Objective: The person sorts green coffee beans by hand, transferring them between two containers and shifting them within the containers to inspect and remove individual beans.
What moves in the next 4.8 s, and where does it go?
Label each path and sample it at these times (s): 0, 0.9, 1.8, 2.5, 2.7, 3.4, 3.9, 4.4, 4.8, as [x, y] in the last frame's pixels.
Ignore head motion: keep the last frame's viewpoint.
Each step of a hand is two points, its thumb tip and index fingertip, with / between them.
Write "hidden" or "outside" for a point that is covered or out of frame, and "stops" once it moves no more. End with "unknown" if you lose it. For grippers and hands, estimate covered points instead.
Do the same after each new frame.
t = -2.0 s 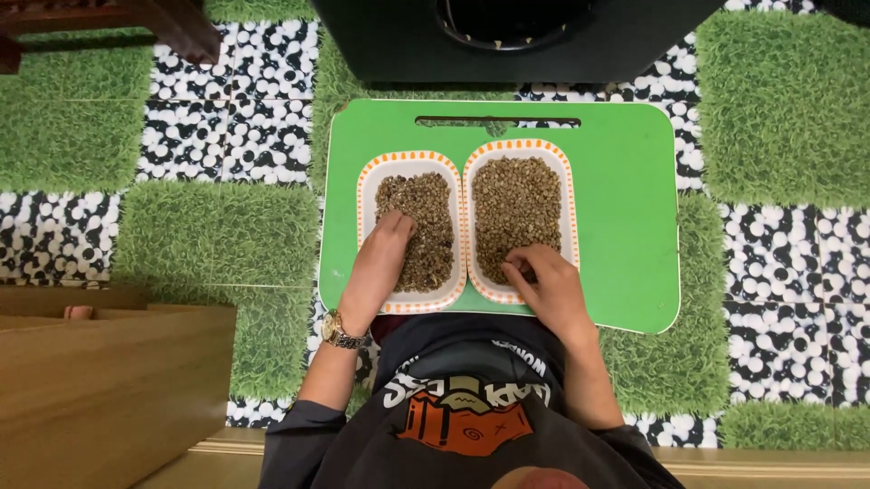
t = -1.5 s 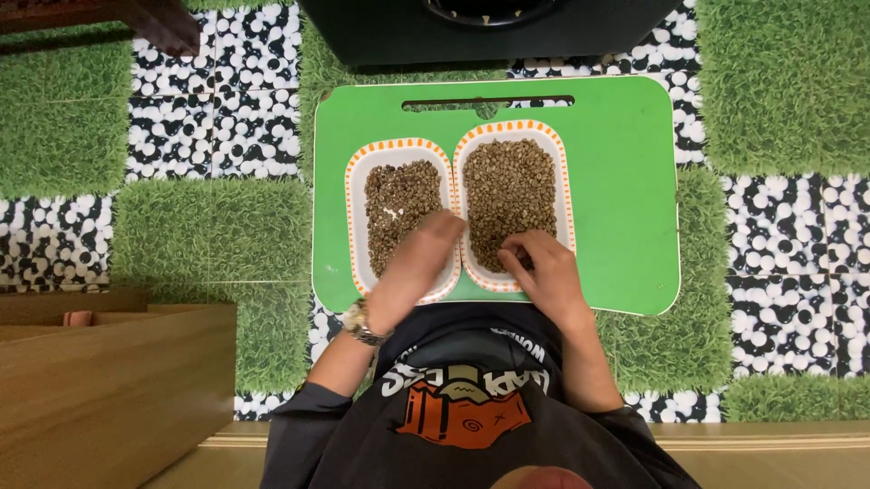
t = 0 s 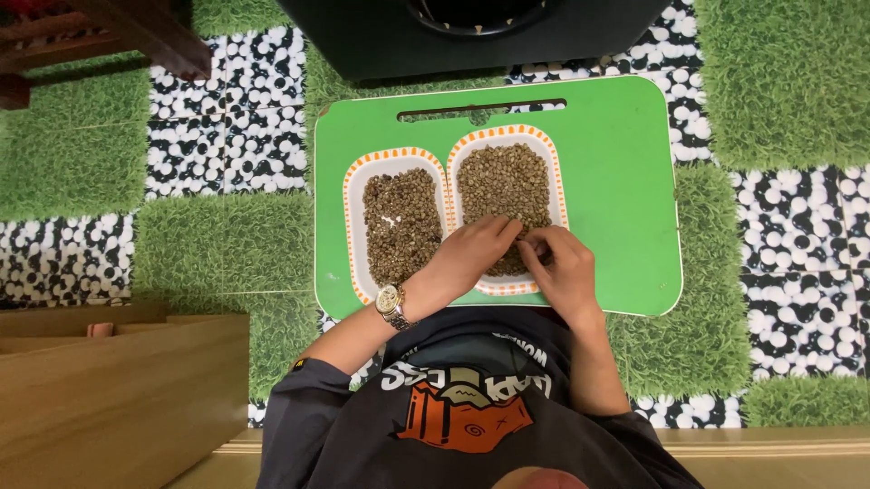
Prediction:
left hand: [492, 236]/[513, 227] [411, 239]/[397, 219] [401, 240]/[397, 239] [402, 242]/[400, 242] [409, 238]/[407, 241] [497, 249]/[514, 244] [468, 263]/[475, 252] [423, 270]/[403, 258] [417, 263]/[401, 256]
right hand: [524, 243]/[528, 242] [488, 259]/[493, 242] [487, 254]/[492, 240] [490, 249]/[495, 237] [488, 249]/[490, 235] [524, 238]/[526, 231] [501, 233]/[504, 213] [441, 246]/[431, 219] [428, 239]/[424, 232]

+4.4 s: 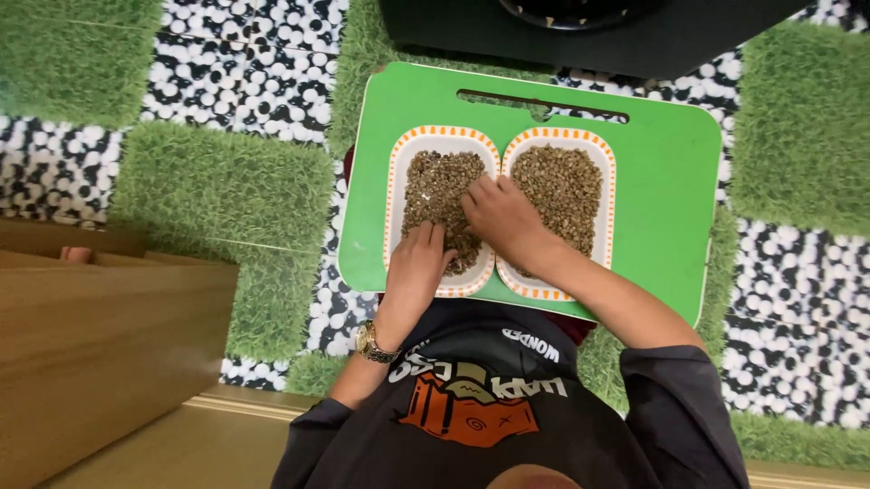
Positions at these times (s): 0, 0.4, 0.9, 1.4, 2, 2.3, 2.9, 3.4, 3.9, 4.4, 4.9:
left hand: [459, 250]/[440, 233] [454, 242]/[439, 231] [449, 237]/[438, 234] [449, 237]/[438, 232] [445, 233]/[437, 232] [447, 233]/[438, 234] [449, 235]/[435, 236] [450, 234]/[440, 230] [441, 229]/[438, 227] [440, 227]/[437, 227] [447, 221]/[445, 223]
right hand: [474, 229]/[473, 200] [466, 219]/[465, 212] [455, 216]/[455, 216] [456, 216]/[456, 216] [458, 219]/[456, 219] [451, 226]/[453, 221] [451, 228]/[455, 229] [523, 217]/[515, 211] [564, 222]/[554, 217] [565, 225]/[556, 219] [572, 222]/[563, 215]

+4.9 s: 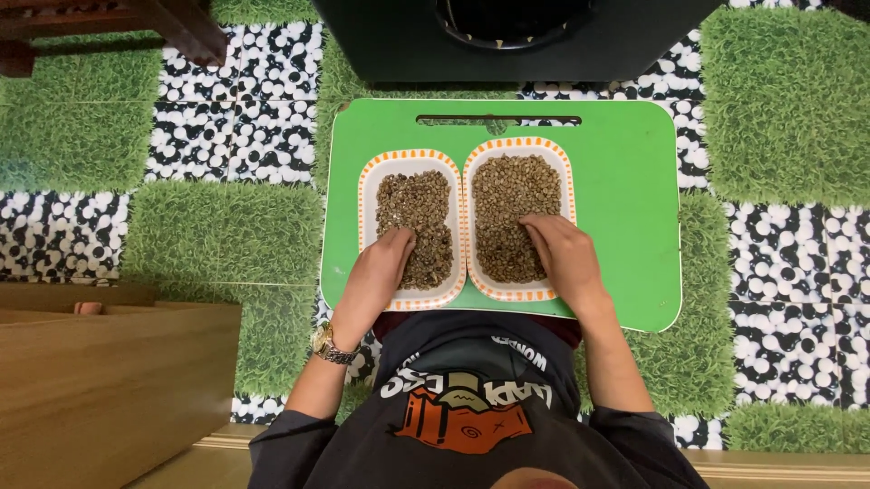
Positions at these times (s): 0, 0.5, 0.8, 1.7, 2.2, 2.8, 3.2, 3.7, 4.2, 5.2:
left hand: [412, 244]/[412, 246] [421, 249]/[413, 253] [439, 254]/[427, 258] [448, 239]/[436, 223] [412, 237]/[408, 225] [409, 227]/[414, 225] [484, 253]/[491, 245] [509, 249]/[516, 246] [510, 253]/[522, 244] [430, 220]/[433, 197]
right hand: [531, 226]/[521, 221] [522, 230]/[519, 228] [503, 247]/[502, 242] [507, 245]/[508, 244] [518, 240]/[525, 216] [517, 242]/[518, 236] [502, 254]/[505, 239] [515, 253]/[517, 240] stops

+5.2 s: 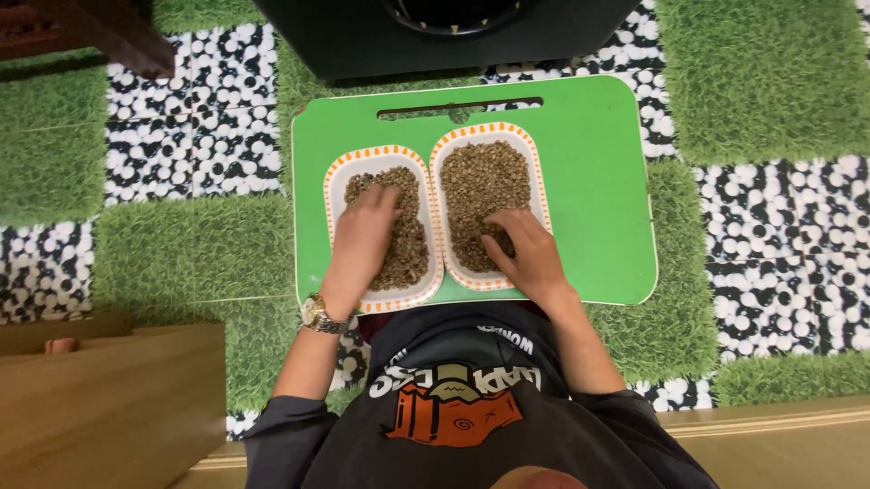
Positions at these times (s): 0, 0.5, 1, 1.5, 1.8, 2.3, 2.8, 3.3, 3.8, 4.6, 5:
left hand: [398, 215]/[398, 191] [380, 221]/[379, 211] [386, 220]/[385, 220] [467, 239]/[472, 238] [474, 241]/[486, 232] [476, 244]/[478, 231] [468, 242]/[472, 230] [436, 231]/[425, 218] [395, 233]/[389, 220] [422, 237]/[420, 237] [466, 242]/[476, 233]
right hand: [485, 236]/[484, 219] [476, 236]/[476, 221] [476, 236]/[474, 226] [477, 244]/[484, 241] [488, 240]/[490, 238] [490, 240]/[492, 238] [497, 238]/[501, 236] [499, 235]/[504, 232] [493, 238]/[496, 238] [476, 236]/[478, 233] [480, 242]/[480, 233]

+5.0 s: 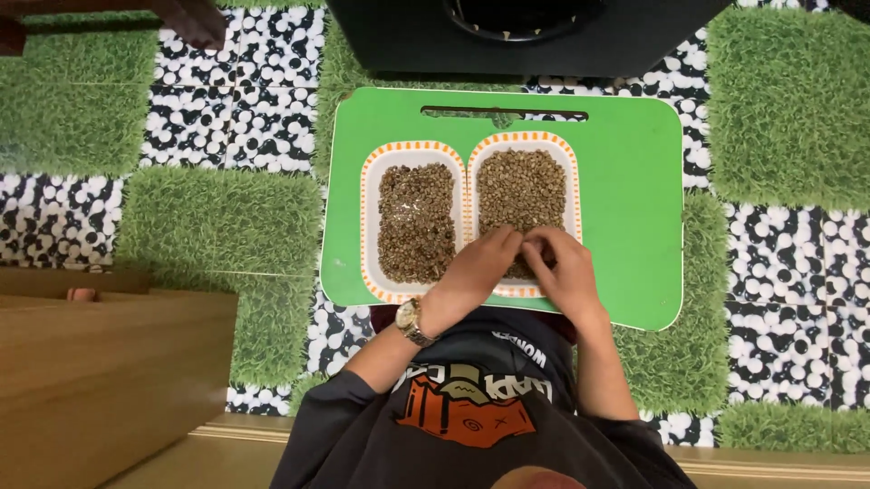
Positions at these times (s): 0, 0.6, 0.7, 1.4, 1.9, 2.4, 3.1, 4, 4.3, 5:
green lap table: [503, 204] [503, 204] [503, 204] [509, 212] [509, 211] [510, 215] [508, 219] [506, 229] stops
orange-rimmed white tray of darker beans: [415, 221] [415, 221] [415, 221] [420, 231] [418, 232] [417, 239] [414, 247] [402, 256] stops
orange-rimmed white tray of lighter beans: [523, 213] [523, 213] [523, 213] [529, 223] [530, 223] [529, 230] [527, 237] stops
left hand: [509, 246]/[521, 239] [505, 254]/[532, 230] [507, 255]/[533, 226] [348, 203]/[338, 203] [342, 192]/[343, 201] [336, 193]/[341, 205] [333, 199]/[341, 210] [322, 196]/[328, 212] [322, 196]/[329, 214] [327, 192]/[322, 211]
right hand: [524, 248]/[526, 240] [532, 247]/[534, 239] [533, 248]/[536, 240] [690, 206]/[697, 202] [681, 182]/[687, 190] [675, 165]/[680, 188] [684, 160]/[683, 174] [676, 169]/[672, 186] stops

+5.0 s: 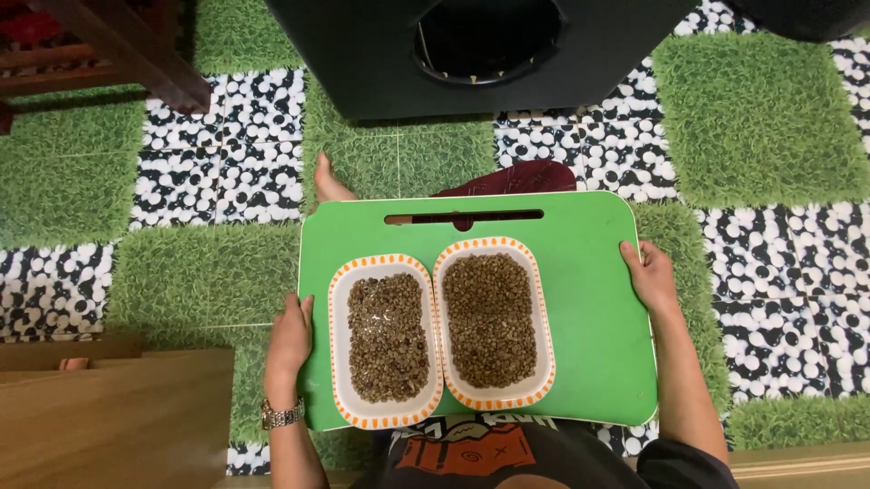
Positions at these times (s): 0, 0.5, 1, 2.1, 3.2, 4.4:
left hand: [309, 297]/[307, 309] [314, 304]/[297, 308] [414, 326]/[406, 310] [390, 336]/[403, 313] [486, 325]/[495, 316] [499, 328]/[509, 318]
right hand: [625, 244]/[624, 255] [627, 241]/[633, 252] [528, 275]/[534, 255] [449, 332]/[451, 321] [504, 332]/[508, 326] [514, 324]/[514, 321]

